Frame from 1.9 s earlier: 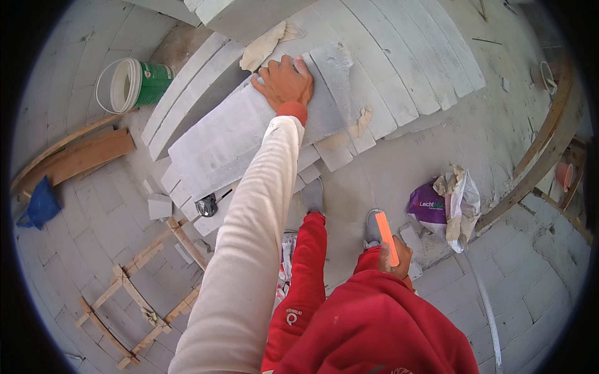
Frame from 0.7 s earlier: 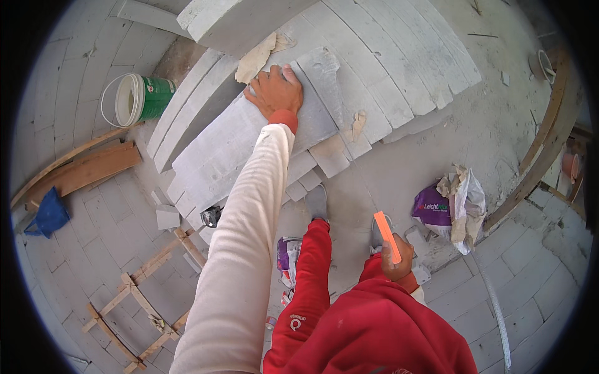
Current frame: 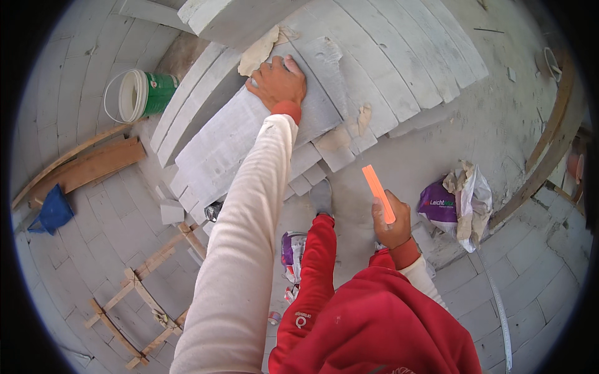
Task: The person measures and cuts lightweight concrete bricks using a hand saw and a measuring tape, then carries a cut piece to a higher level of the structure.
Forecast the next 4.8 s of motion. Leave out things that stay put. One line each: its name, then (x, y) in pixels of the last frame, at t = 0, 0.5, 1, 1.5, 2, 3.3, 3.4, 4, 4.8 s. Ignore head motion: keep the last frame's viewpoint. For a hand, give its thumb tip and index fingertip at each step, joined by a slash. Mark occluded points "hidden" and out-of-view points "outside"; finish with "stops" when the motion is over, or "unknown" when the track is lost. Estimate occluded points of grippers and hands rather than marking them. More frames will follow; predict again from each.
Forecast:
hand saw with orange handle: (352, 143) (356, 153) (372, 182) (351, 136) (353, 153) (404, 119) (406, 118) (411, 109) (470, 179)
large lightweight concrete brick: (255, 131) (253, 133) (251, 135) (243, 134) (243, 134) (298, 117) (307, 114) (296, 115) (276, 105)
left hand: (288, 59)/(280, 61) (290, 64)/(282, 67) (291, 61)/(283, 64) (313, 88)/(284, 63) (307, 146)/(289, 99) (308, 156)/(271, 113) (344, 150)/(326, 88) (352, 136)/(345, 68) (338, 109)/(337, 49)
right hand: (374, 203)/(378, 206) (379, 212)/(382, 219) (390, 234)/(393, 240) (372, 194)/(375, 203) (372, 211)/(377, 219) (429, 187)/(438, 169) (428, 189)/(438, 164) (436, 185)/(439, 153) (473, 206)/(476, 163)

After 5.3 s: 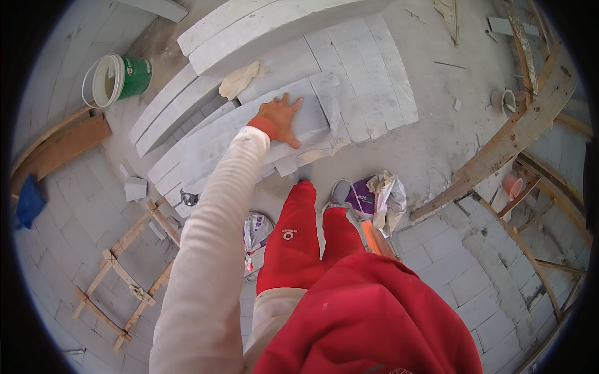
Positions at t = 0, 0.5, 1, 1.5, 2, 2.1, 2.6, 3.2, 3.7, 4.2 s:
hand saw with orange handle: (357, 202) (344, 152) (336, 145) (344, 166) (347, 175) (356, 201) (333, 132) (337, 144) (348, 179) (351, 193)
large lightweight concrete brick: (253, 136) (259, 132) (258, 137) (257, 130) (253, 129) (255, 126) (257, 126) (249, 138) (243, 132) (240, 122)
left hand: (294, 145)/(301, 96) (297, 141)/(306, 93) (294, 145)/(302, 95) (291, 144)/(300, 96) (287, 136)/(295, 92) (287, 131)/(294, 88) (289, 137)/(297, 94) (291, 131)/(301, 96) (290, 123)/(298, 89) (287, 121)/(293, 83)
right hand: (359, 215)/(364, 196) (355, 201)/(361, 180) (345, 191)/(351, 171) (353, 213)/(358, 194) (355, 216)/(362, 195) (355, 210)/(360, 190) (347, 190)/(354, 169) (347, 184)/(353, 163) (354, 205)/(360, 183) (352, 209)/(358, 187)

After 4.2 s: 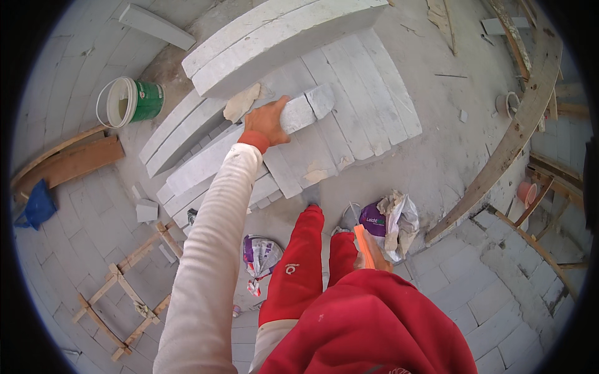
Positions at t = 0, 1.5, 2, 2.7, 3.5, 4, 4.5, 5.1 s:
hand saw with orange handle: (351, 206) (330, 146) (342, 174) (327, 143) (324, 141) (332, 155) (344, 179) (326, 141)
large lightweight concrete brick: (240, 142) (238, 133) (241, 134) (244, 124) (245, 126) (247, 122) stops
left hand: (285, 139)/(289, 102) (273, 124)/(274, 86) (275, 124)/(278, 84) (271, 115)/(275, 75) (270, 112)/(275, 77) (270, 112)/(277, 77) (267, 105)/(279, 71) (265, 106)/(275, 75)
right hand: (352, 223)/(358, 199) (344, 193)/(348, 171) (357, 219)/(362, 197) (340, 188)/(345, 168) (340, 182)/(344, 162) (347, 199)/(352, 178) (358, 219)/(363, 200) (344, 190)/(346, 172)

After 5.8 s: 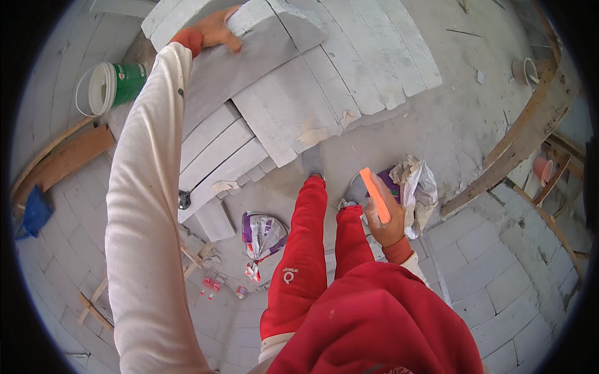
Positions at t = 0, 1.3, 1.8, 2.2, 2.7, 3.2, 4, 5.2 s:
hand saw with orange handle: (352, 145) (351, 138) (352, 144) (331, 108) (336, 113) (345, 123) (347, 129) (353, 128)
large lightweight concrete brick: (219, 71) (221, 66) (219, 83) (238, 111) (227, 118) (228, 118) (238, 117) (228, 107)
left hand: (234, 49)/(248, 16) (235, 48)/(248, 16) (255, 78)/(253, 32) (284, 114)/(287, 66) (284, 115)/(290, 70) (292, 115)/(296, 71) (284, 120)/(289, 73) (271, 101)/(271, 52)
right hand: (368, 190)/(372, 165) (372, 189)/(376, 167) (373, 202)/(378, 181) (357, 161)/(359, 140) (363, 164)/(363, 140) (372, 176)/(373, 152) (378, 179)/(377, 156) (381, 184)/(385, 161)

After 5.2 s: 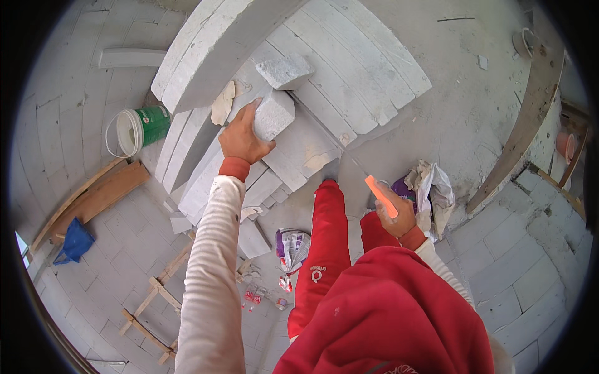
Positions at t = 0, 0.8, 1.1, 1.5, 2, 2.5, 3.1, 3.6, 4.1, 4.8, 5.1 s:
hand saw with orange handle: (346, 152) (372, 74) (358, 55) stops
large lightweight concrete brick: (234, 154) (232, 150) (232, 153) (253, 150) (150, 325) (449, 276) hidden hidden hidden hidden hidden
small concrete brick offcut: (285, 71) outside outside stops
left hand: (269, 143)/(259, 101) (280, 148)/(270, 108) (278, 146)/(270, 106) (240, 187)/(227, 142) (136, 334)/(76, 250) outside unknown
right hand: (377, 201)/(378, 178) (365, 139)/(381, 116) (355, 169)/(371, 140) (394, 242)/(406, 226) (406, 194)/(390, 180) (442, 292)/(436, 270) outside/(517, 351) unknown

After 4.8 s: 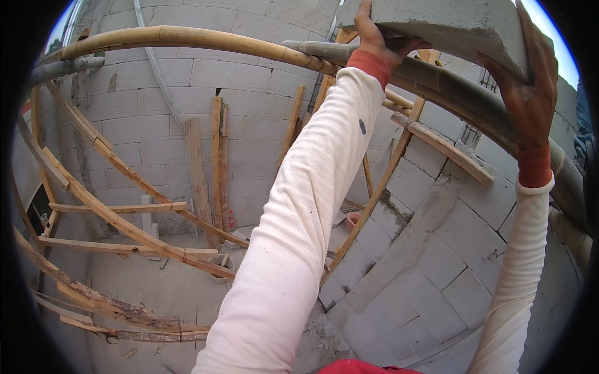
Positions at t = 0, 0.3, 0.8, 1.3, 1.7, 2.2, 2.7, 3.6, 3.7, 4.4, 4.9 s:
large lightweight concrete brick: (442, 26) (419, 27) (377, 31) (355, 34) (349, 34) (357, 35) hidden hidden hidden hidden hidden
left hand: outside/(406, 3) (371, 6)/(392, 7) (297, 41)/(301, 53) (240, 134)/(238, 131) (218, 204)/(217, 196) (246, 332)/(242, 327) outside unknown
right hand: (488, 61)/(516, 19) (455, 24)/outside (394, 16)/outside (365, 30)/(352, 9) (355, 35)/(349, 13) (311, 230)/(317, 200) outside outside outside outside outside

